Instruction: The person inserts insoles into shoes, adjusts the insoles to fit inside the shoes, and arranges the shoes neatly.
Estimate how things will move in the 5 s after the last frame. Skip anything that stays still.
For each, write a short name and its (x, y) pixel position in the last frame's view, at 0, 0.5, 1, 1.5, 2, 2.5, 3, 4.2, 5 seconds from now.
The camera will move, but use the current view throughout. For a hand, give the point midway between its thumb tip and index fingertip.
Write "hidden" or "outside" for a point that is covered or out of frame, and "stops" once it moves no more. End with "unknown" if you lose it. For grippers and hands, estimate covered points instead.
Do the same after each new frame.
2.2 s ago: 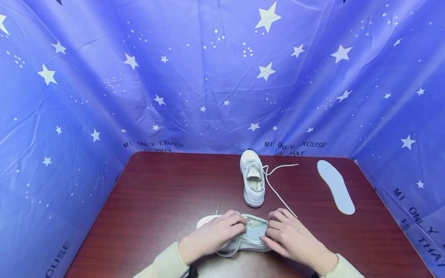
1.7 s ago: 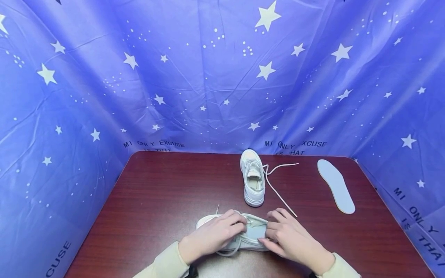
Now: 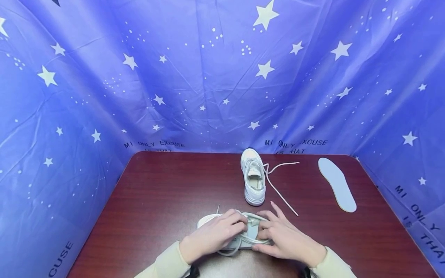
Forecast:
white lace-up sneaker: (238, 234) (239, 235) (239, 234) (240, 234) (240, 232) (239, 231) (238, 228) (229, 212) (225, 194)
pale blue-white insole: (252, 232) (253, 232) (255, 232) (260, 233) (260, 233) (260, 233) (256, 229) (236, 217) (229, 198)
left hand: (248, 232) (248, 234) (250, 234) (252, 235) (249, 240) (248, 241) (244, 230) (228, 203) (224, 186)
right hand: (261, 249) (263, 250) (268, 238) (272, 218) (277, 211) (280, 210) (282, 209) (282, 215) (285, 217)

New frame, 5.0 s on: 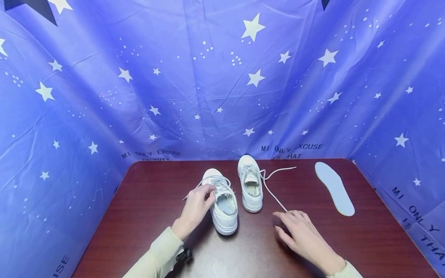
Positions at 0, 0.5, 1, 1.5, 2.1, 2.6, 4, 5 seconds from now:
white lace-up sneaker: (221, 200) (223, 189) (223, 183) stops
pale blue-white insole: (225, 205) (226, 192) (225, 185) stops
left hand: (220, 193) (222, 181) (222, 173) (222, 172) (221, 173) (222, 175) (227, 211) (234, 227)
right hand: (282, 223) (282, 224) (282, 226) (282, 227) (281, 229) (281, 229) (276, 221) (277, 207)

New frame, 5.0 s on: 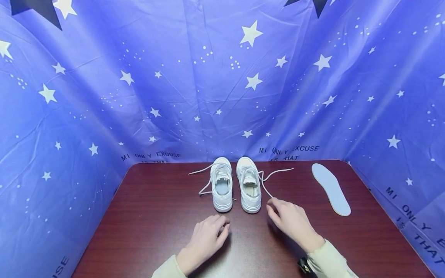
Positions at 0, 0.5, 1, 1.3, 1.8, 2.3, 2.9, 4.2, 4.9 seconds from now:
white lace-up sneaker: (250, 185) (250, 185) (250, 185) (248, 184) (249, 184) (249, 184) (255, 185) (257, 195) (259, 206)
left hand: (233, 226) (231, 228) (226, 222) (225, 219) (223, 220) (221, 222) (223, 223) (223, 227) (222, 227)
right hand: (275, 207) (272, 189) (267, 178) (266, 178) (265, 178) (265, 177) (270, 178) (274, 190) (276, 200)

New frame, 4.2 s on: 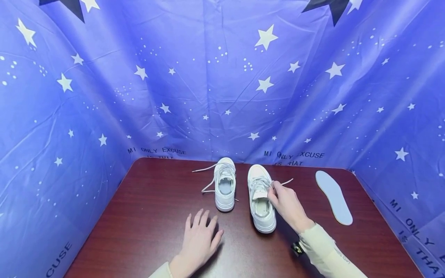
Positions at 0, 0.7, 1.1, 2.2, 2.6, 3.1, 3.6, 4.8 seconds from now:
white lace-up sneaker: (261, 197) (262, 208) (260, 215) (262, 232) (263, 235) (261, 240) (252, 238) (242, 230)
right hand: (278, 193) (279, 203) (277, 209) (277, 225) (277, 227) (272, 231) (264, 228) (250, 217)

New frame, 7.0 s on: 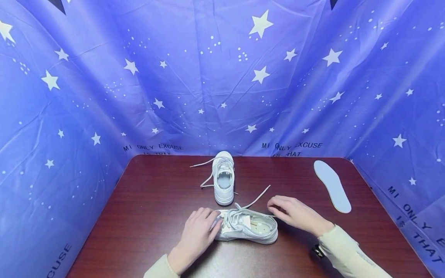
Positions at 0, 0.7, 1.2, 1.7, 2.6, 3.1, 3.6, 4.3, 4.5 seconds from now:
left hand: (227, 218) (248, 216) (251, 222) (255, 226) (255, 230) (252, 226) (243, 219) (247, 226) (246, 226)
right hand: (276, 211) (289, 215) (301, 208) (310, 202) (287, 220) stops

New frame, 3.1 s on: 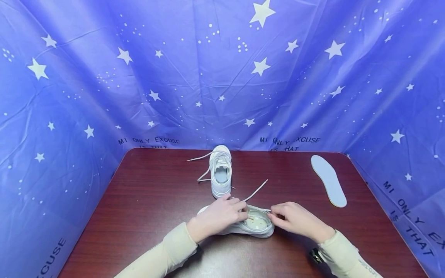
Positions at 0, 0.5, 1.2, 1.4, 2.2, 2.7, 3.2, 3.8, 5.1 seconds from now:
left hand: (250, 221) (241, 215) (245, 221) (244, 221) (237, 219) (242, 220) stops
right hand: (281, 219) (285, 218) (284, 218) (284, 218) (286, 218) (287, 219) (297, 209) (317, 194) (334, 174)

